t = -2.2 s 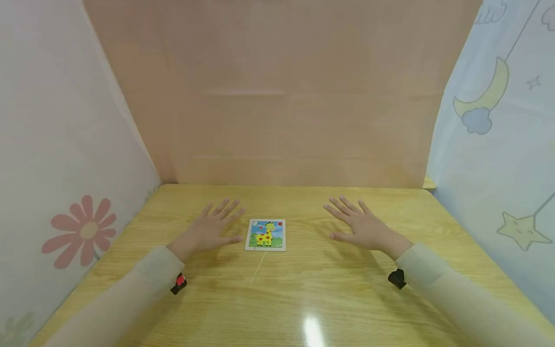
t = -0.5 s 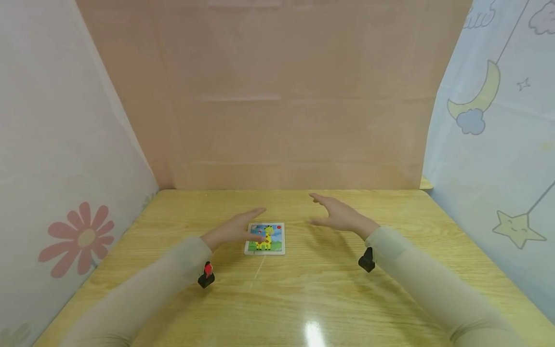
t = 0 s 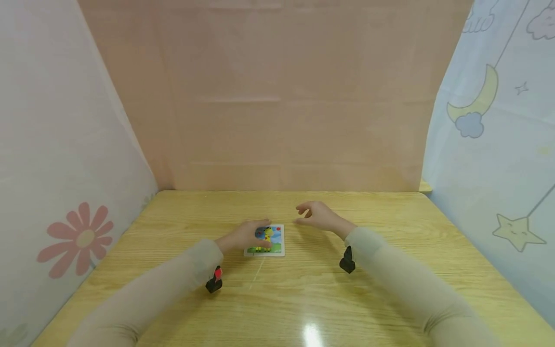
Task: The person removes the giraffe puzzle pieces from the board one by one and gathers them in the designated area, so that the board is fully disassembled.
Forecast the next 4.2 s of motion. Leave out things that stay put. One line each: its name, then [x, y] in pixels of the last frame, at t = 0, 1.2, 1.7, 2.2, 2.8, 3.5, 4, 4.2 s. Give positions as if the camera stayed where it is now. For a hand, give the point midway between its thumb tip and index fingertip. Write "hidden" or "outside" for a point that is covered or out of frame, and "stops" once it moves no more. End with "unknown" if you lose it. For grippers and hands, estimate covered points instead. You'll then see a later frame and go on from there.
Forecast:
blue puzzle piece with red mark: [277, 231] [277, 231] [277, 231] [277, 230] [275, 228] [285, 219] [296, 214] [301, 214]
right hand: [299, 217] [283, 234] [283, 234] [283, 231] [282, 226] [291, 216] [304, 211] [308, 212]

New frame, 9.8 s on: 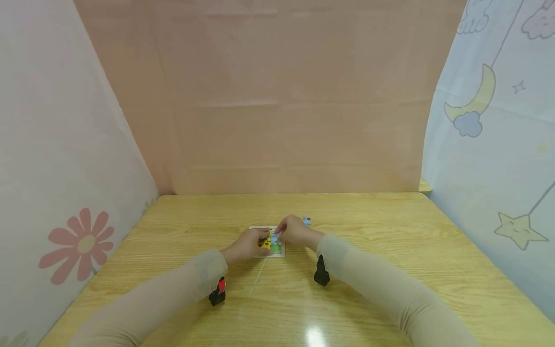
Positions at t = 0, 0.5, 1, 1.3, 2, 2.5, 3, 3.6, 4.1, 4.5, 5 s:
blue puzzle piece with yellow tab: [275, 239] [276, 236] [287, 223] [292, 218] [310, 214] [323, 216] [329, 219] stops
left hand: [275, 245] [275, 246] [274, 245] [274, 245] [270, 244] [266, 243] stops
right hand: [281, 241] [281, 236] [293, 223] [299, 217] [319, 212] [333, 215] [339, 218] [339, 219] [340, 219] [340, 215] [325, 210]

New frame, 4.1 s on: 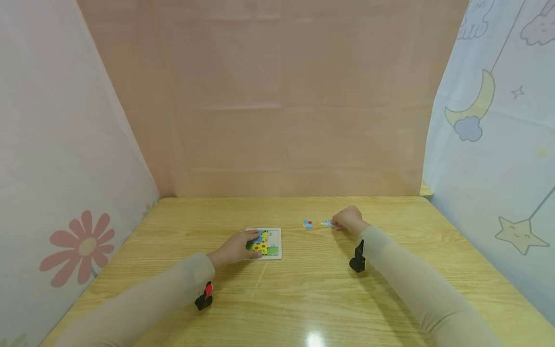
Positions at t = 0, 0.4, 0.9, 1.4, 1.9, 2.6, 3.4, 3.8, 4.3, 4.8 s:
green grass puzzle piece: [273, 251] [273, 251] [273, 251] [273, 251] [273, 251] [273, 251] [273, 249] [273, 243] [287, 229] [299, 223]
right hand: [340, 222] [340, 218] [325, 213] [312, 217] [299, 222] [277, 246] [277, 248] [276, 237] [291, 225] [305, 222]

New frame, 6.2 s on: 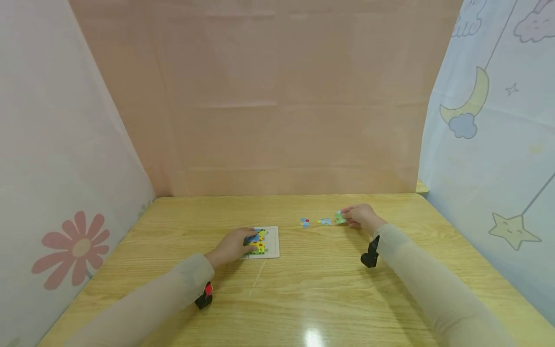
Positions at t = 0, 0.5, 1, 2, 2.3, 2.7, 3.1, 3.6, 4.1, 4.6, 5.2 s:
right hand: [348, 216] [359, 220] [360, 220] [346, 217] [331, 217] [314, 219] [292, 223] [274, 231] [272, 236] stops

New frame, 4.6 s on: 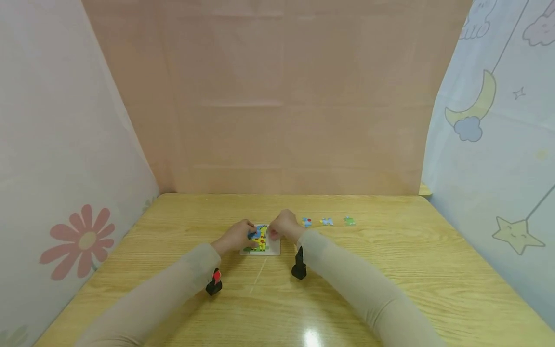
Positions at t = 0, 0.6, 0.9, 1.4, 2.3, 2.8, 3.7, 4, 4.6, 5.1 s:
giraffe head puzzle piece: [263, 230] [262, 229] [262, 228] [264, 226] [295, 230] [308, 238] stops
right hand: [273, 231] [271, 231] [270, 230] [274, 228] [305, 230] [319, 238] [320, 238] [321, 237] [308, 226] [286, 223]

